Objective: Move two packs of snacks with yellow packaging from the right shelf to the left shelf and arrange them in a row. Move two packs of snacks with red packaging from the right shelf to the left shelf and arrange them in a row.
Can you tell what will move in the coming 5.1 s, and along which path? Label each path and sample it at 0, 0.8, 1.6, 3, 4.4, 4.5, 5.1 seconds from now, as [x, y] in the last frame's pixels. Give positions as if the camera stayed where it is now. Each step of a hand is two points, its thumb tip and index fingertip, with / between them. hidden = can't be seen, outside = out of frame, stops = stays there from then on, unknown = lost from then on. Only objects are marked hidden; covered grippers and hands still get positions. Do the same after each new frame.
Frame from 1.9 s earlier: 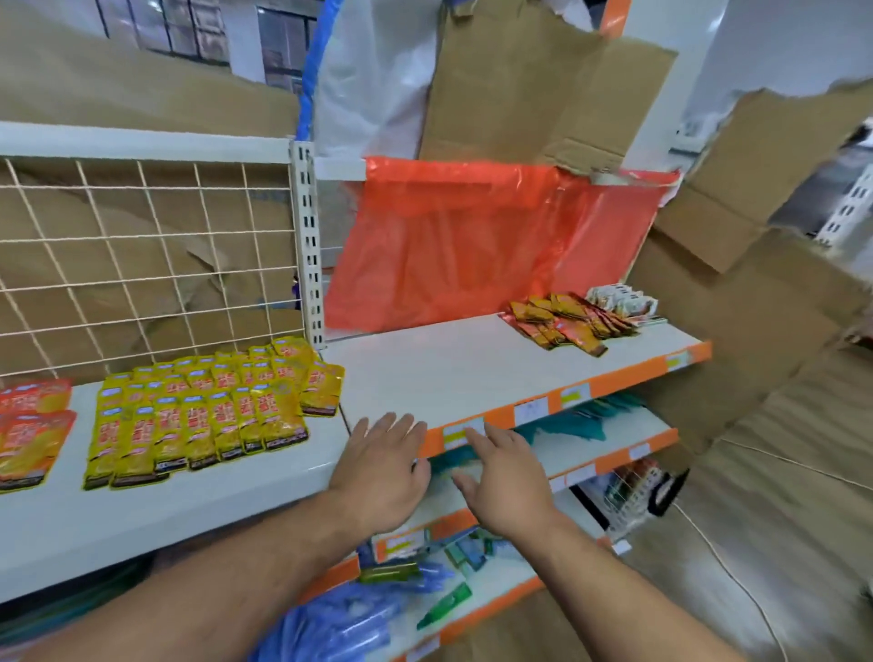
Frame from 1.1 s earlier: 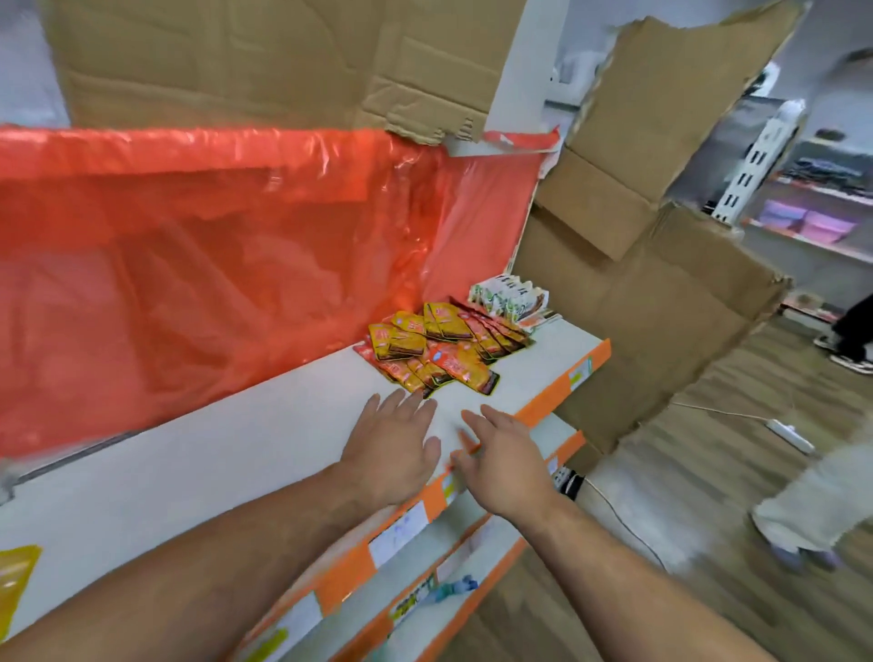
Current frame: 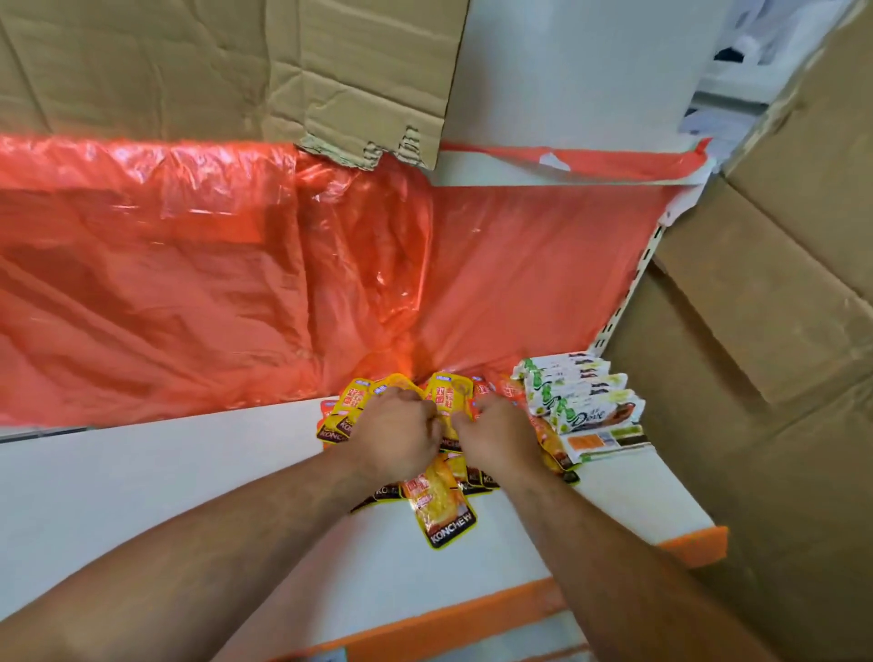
yellow snack pack: [397, 390] [414, 449] [84, 543] outside outside outside outside
yellow snack pack: [449, 401] [436, 417] [72, 566] outside outside outside outside
left hand: [438, 418]/[424, 425] [425, 442]/[416, 432] outside/[6, 586] outside outside outside outside
right hand: [454, 410]/[469, 420] [422, 429]/[422, 423] [63, 578]/[58, 584] outside outside outside outside

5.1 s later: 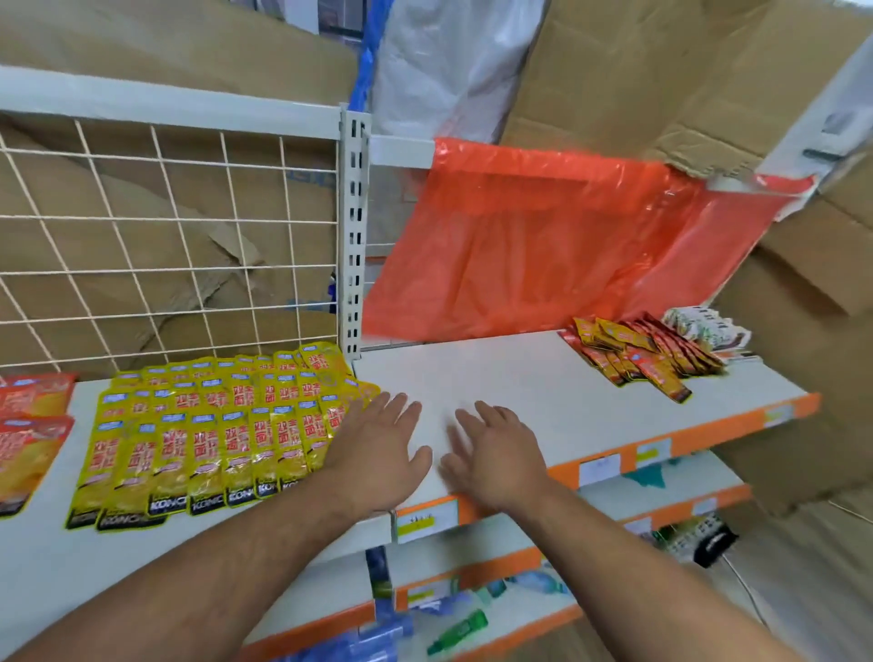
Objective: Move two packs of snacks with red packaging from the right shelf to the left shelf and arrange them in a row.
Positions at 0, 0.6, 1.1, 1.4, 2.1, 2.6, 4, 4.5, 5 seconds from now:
red snack pack: hidden hidden hidden hidden [697, 345] [698, 346] [619, 404] [492, 491] [259, 602]
red snack pack: hidden hidden hidden hidden [714, 350] [717, 345] [652, 388] [532, 466] [319, 564]
left hand: [429, 444]/[418, 397] [662, 451]/[616, 404] [723, 420]/[691, 386] [724, 393]/[704, 364] [724, 368]/[695, 356] [706, 355]/[714, 364] [628, 417]/[620, 400] [501, 508]/[493, 489] [276, 616]/[260, 600]
right hand: [444, 449]/[459, 407] [658, 458]/[658, 411] [727, 432]/[728, 399] [730, 401]/[733, 375] [726, 368]/[719, 357] [717, 381]/[726, 373] [644, 398]/[651, 392] [529, 478]/[532, 468] [324, 567]/[342, 572]

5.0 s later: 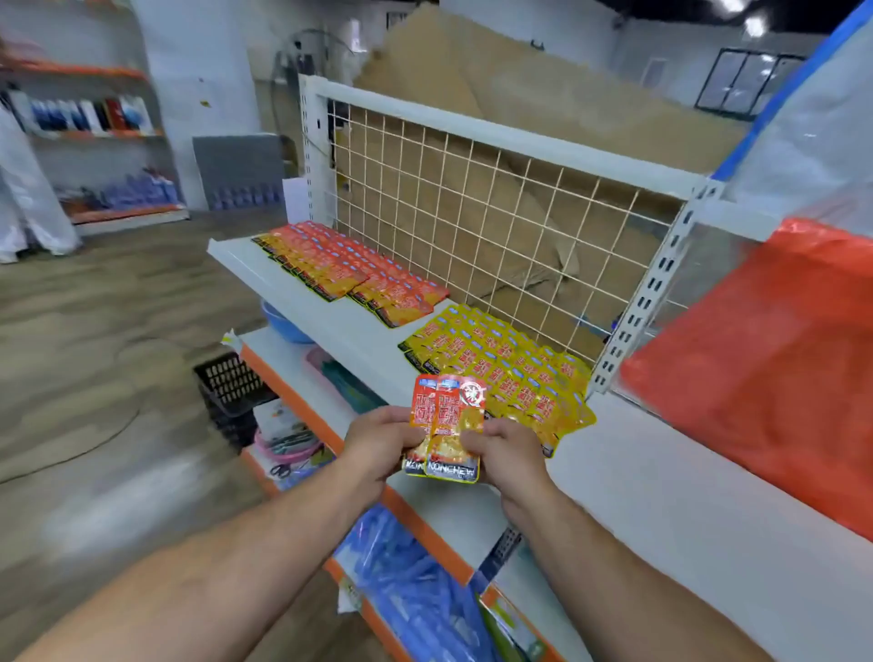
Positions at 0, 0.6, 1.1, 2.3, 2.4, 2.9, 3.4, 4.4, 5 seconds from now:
red snack pack: [421, 424] [365, 322] [348, 289] [334, 274] [333, 274] [333, 271] [345, 270] hidden hidden
red snack pack: [456, 427] [393, 320] [372, 285] [354, 283] [354, 284] [348, 281] [356, 272] hidden hidden
left hand: [421, 441]/[422, 425] [364, 330]/[363, 322] [344, 290]/[342, 283] [330, 264]/[337, 258] [330, 265]/[339, 256] [330, 272]/[343, 265] [356, 295]/[381, 282] [589, 543]/[629, 512] outside
right hand: [457, 441]/[461, 444] [394, 326]/[400, 324] [372, 293]/[383, 291] [358, 289]/[368, 294] [359, 289]/[370, 293] [357, 284]/[366, 291] [364, 311]/[394, 305] [602, 565]/[676, 568] outside

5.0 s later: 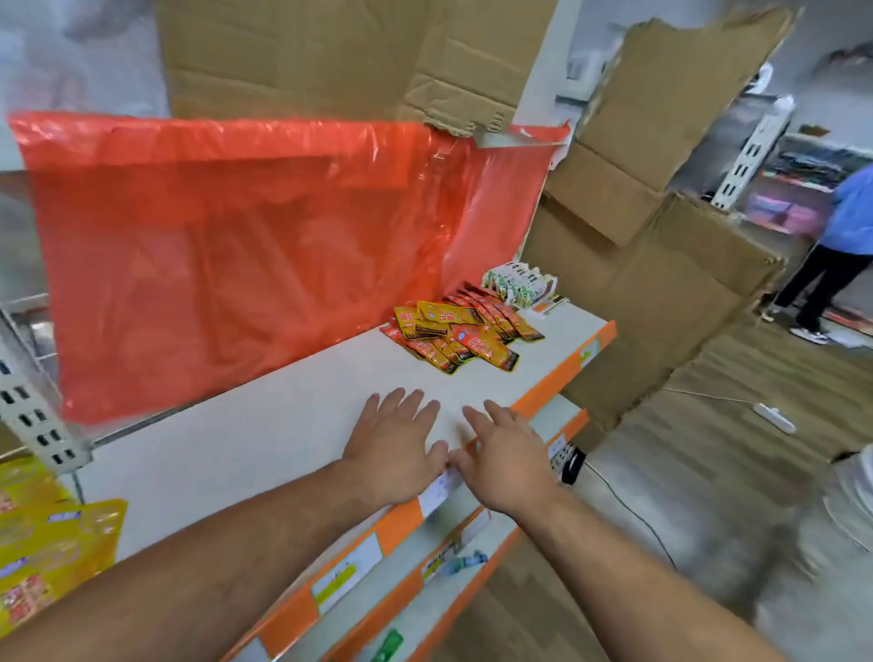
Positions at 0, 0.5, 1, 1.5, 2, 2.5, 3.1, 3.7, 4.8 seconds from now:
red snack pack: [486, 347] [486, 347] [486, 347] [488, 348] [488, 353] [479, 360] [327, 536] outside hidden
red snack pack: [520, 324] [520, 324] [520, 324] [522, 326] [524, 329] [511, 336] [371, 489] outside hidden
left hand: [443, 440]/[435, 397] [500, 380]/[483, 358] [514, 357]/[491, 338] [503, 345]/[473, 348] [495, 354]/[484, 354] [484, 375]/[480, 367] [337, 563]/[328, 556] outside unknown
right hand: [451, 447]/[466, 402] [497, 387]/[504, 357] [530, 352]/[528, 324] [521, 325]/[528, 321] [524, 340]/[528, 323] [514, 341]/[518, 337] [377, 504]/[371, 489] outside unknown

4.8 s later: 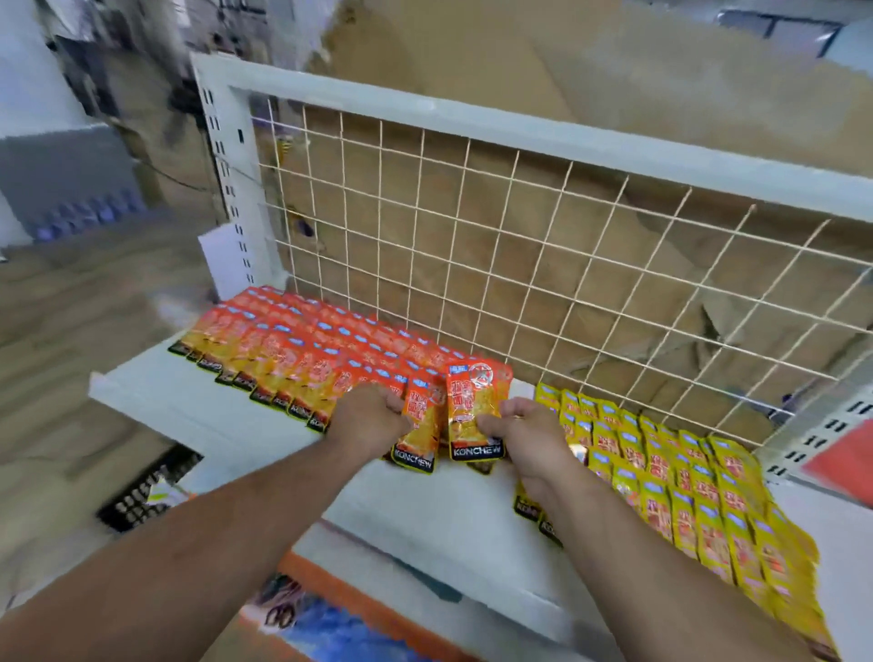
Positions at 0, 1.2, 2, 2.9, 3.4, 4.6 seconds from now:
red snack pack: [476, 411] [449, 430] [428, 425] [458, 463] hidden hidden
left hand: [411, 421]/[403, 417] [404, 392]/[405, 371] [419, 397]/[435, 360] outside/[782, 632] outside outside
right hand: [471, 425]/[495, 417] [454, 445]/[479, 442] [455, 429]/[474, 452] outside outside outside

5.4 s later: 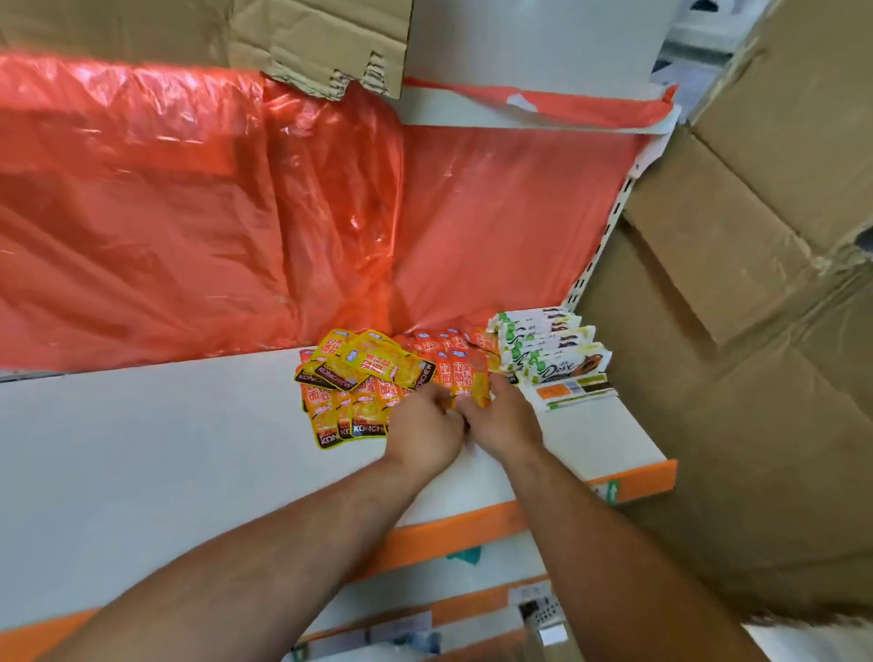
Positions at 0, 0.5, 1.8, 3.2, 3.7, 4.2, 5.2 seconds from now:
red snack pack: [439, 379] [444, 391] outside outside hidden hidden outside
red snack pack: [469, 381] [484, 399] outside outside hidden hidden hidden
left hand: [450, 407]/[451, 397] [447, 422]/[455, 423] outside outside unknown
right hand: [456, 396]/[470, 387] [458, 427]/[466, 408] outside outside outside unknown

